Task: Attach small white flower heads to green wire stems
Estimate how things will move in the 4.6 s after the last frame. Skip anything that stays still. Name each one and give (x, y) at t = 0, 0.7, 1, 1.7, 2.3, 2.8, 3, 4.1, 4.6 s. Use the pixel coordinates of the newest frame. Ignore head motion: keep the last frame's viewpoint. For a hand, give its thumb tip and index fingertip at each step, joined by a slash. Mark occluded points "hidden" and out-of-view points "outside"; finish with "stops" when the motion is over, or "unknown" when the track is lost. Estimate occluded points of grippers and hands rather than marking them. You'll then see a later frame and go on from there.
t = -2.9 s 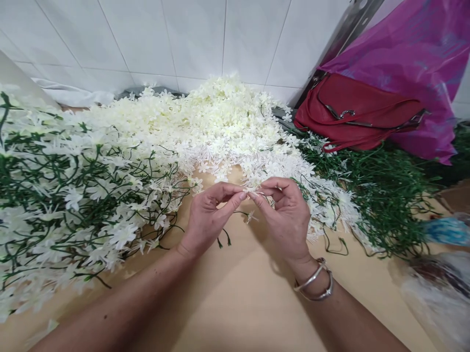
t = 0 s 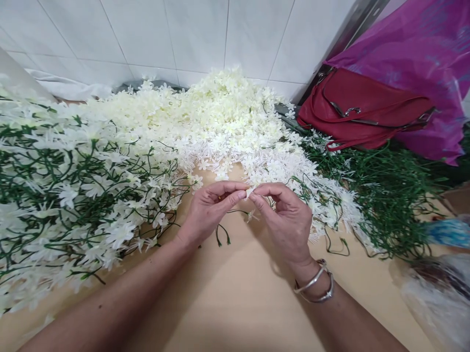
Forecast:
small white flower head: (252, 215) (252, 215) (252, 215) (252, 215) (252, 215) (252, 215) (252, 215) (252, 215) (236, 195)
small white flower head: (249, 192) (245, 195) (254, 192) (249, 190) (242, 182) (249, 190) (249, 191) (271, 183) (280, 181)
left hand: (250, 193)/(249, 189) (246, 194)/(248, 190) (250, 199)/(254, 190) (244, 191)/(251, 186) (239, 185)/(239, 178) (248, 192)/(249, 187) (247, 194)/(249, 189) (229, 208)/(240, 212) (223, 228)/(224, 236)
right hand: (253, 194)/(256, 197) (253, 196)/(246, 199) (254, 193)/(256, 195) (251, 193)/(252, 194) (253, 189)/(257, 192) (254, 192)/(254, 198) (251, 194)/(251, 199) (269, 184)/(273, 187) (277, 182)/(281, 182)

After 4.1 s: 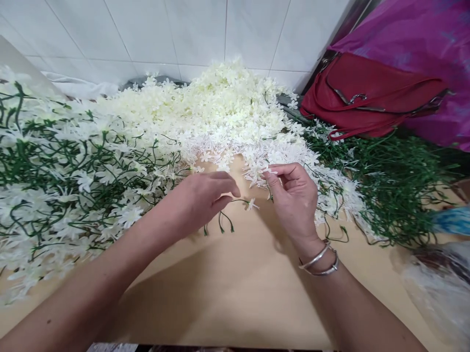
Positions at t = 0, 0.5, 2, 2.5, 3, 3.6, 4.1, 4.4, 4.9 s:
branched green wire stem: (221, 214) (224, 213) (217, 201) (219, 206) (219, 209) (201, 243) (222, 207) (220, 211) (197, 243)
small white flower head: (252, 204) (237, 184) (233, 170) (235, 169) (240, 172) (240, 173) (241, 170) (242, 171) hidden
small white flower head: (268, 171) (276, 168) (255, 198) (255, 203) (253, 204) (248, 203) (253, 198) (251, 205) (258, 194)
left hand: (227, 195)/(238, 199) (223, 214)/(224, 222) (240, 196)/(245, 196) (242, 201)/(247, 203) (244, 202)/(243, 210) (243, 201)/(243, 210) (242, 199)/(247, 202) (243, 202)/(246, 207) (242, 190)/(250, 193)
right hand: (266, 172)/(270, 174) (273, 169)/(277, 169) (255, 196)/(253, 201) (253, 201)/(255, 206) (249, 201)/(252, 206) (246, 200)/(250, 207) (254, 197)/(253, 192) (249, 201)/(252, 203) (267, 189)/(263, 189)

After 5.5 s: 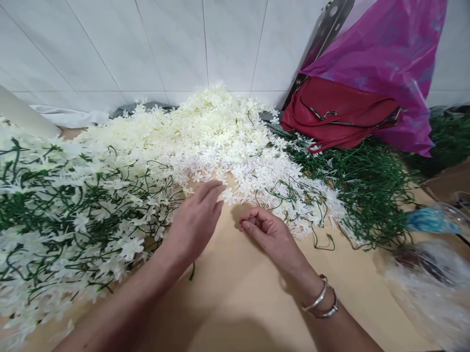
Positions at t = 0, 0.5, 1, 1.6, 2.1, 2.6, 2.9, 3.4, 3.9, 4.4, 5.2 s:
branched green wire stem: (193, 269) (193, 269) (193, 269) (193, 269) (193, 269) (193, 269) (193, 269) (193, 269) (190, 258) (222, 213) (215, 209)
small white flower head: hidden hidden hidden hidden hidden hidden hidden hidden hidden (211, 235) (223, 233)
small white flower head: hidden hidden hidden hidden hidden hidden hidden hidden hidden (227, 240) (238, 220)
small white flower head: (228, 196) (228, 196) (225, 195) (236, 200) (237, 200) (241, 198) (239, 200) (244, 199) stops
left hand: (217, 199)/(226, 187) (223, 198)/(226, 199) (225, 193)/(223, 194) (235, 201)/(235, 198) (235, 205)/(239, 197) (233, 206)/(240, 199) (231, 205)/(238, 199) (222, 196)/(231, 195) (187, 251)/(188, 263) (224, 200)/(217, 199) (215, 199)/(211, 202)
right hand: (241, 222)/(242, 221) (238, 225)/(238, 225) (244, 201)/(238, 208) (240, 202)/(240, 205) (238, 201)/(241, 201) (238, 200)/(245, 194) (237, 201)/(238, 197) (243, 197)/(244, 200) (242, 203)/(246, 204) (247, 196)/(252, 198) (243, 198)/(249, 201)

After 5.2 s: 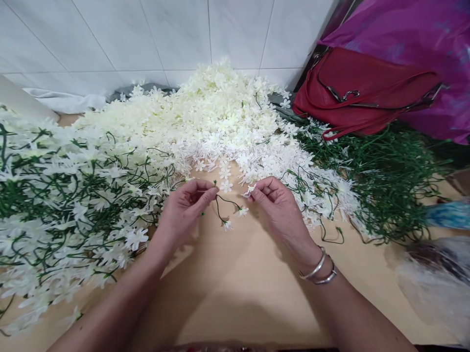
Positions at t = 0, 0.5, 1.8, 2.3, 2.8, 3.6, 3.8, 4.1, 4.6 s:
small white flower head: (250, 191) (257, 186) (255, 192) (243, 200) (241, 200) (240, 201) (238, 201) (234, 202) (239, 199)
branched green wire stem: hidden (221, 216) (227, 221) (226, 226) stops
left hand: (218, 189)/(214, 192) (236, 221)/(239, 226) (235, 197)/(234, 201) (234, 203)/(233, 205) (235, 201)/(234, 207) (235, 202)/(236, 209) (234, 201)/(235, 208) (236, 201)/(234, 208) (232, 199)/(234, 206)
right hand: (249, 188)/(254, 191) (257, 185)/(261, 187) (255, 188)/(256, 189) (241, 200)/(245, 202) (237, 199)/(240, 203) (237, 198)/(242, 203) (235, 198)/(240, 204) (234, 199)/(239, 203) (240, 198)/(241, 194)

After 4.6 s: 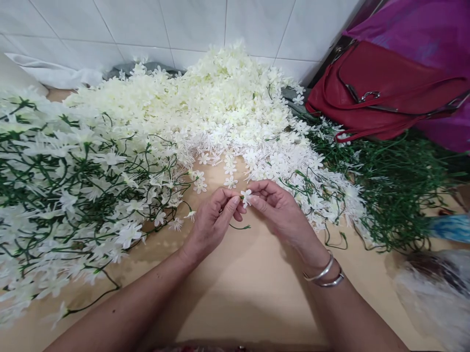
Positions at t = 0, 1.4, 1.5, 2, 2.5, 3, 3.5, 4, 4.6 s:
small white flower head: (246, 198) (257, 224) stops
branched green wire stem: (231, 224) (225, 232) stops
small white flower head: (231, 181) (239, 197) (239, 200) (232, 192) (236, 194) stops
left hand: (239, 197)/(240, 205) (233, 201)/(237, 193) (232, 200)/(234, 197) (229, 191)/(226, 194) (235, 196)/(230, 199) (237, 200)/(233, 198) (237, 197)/(233, 193) (237, 199)/(235, 198) (234, 195)/(233, 193)
right hand: (248, 196)/(248, 192) (240, 192)/(243, 191) (246, 190)/(249, 192) (251, 192)/(252, 198) (238, 200)/(245, 202) (238, 198)/(239, 184) (236, 197)/(238, 193) (237, 196)/(241, 197) (236, 191)/(239, 196)

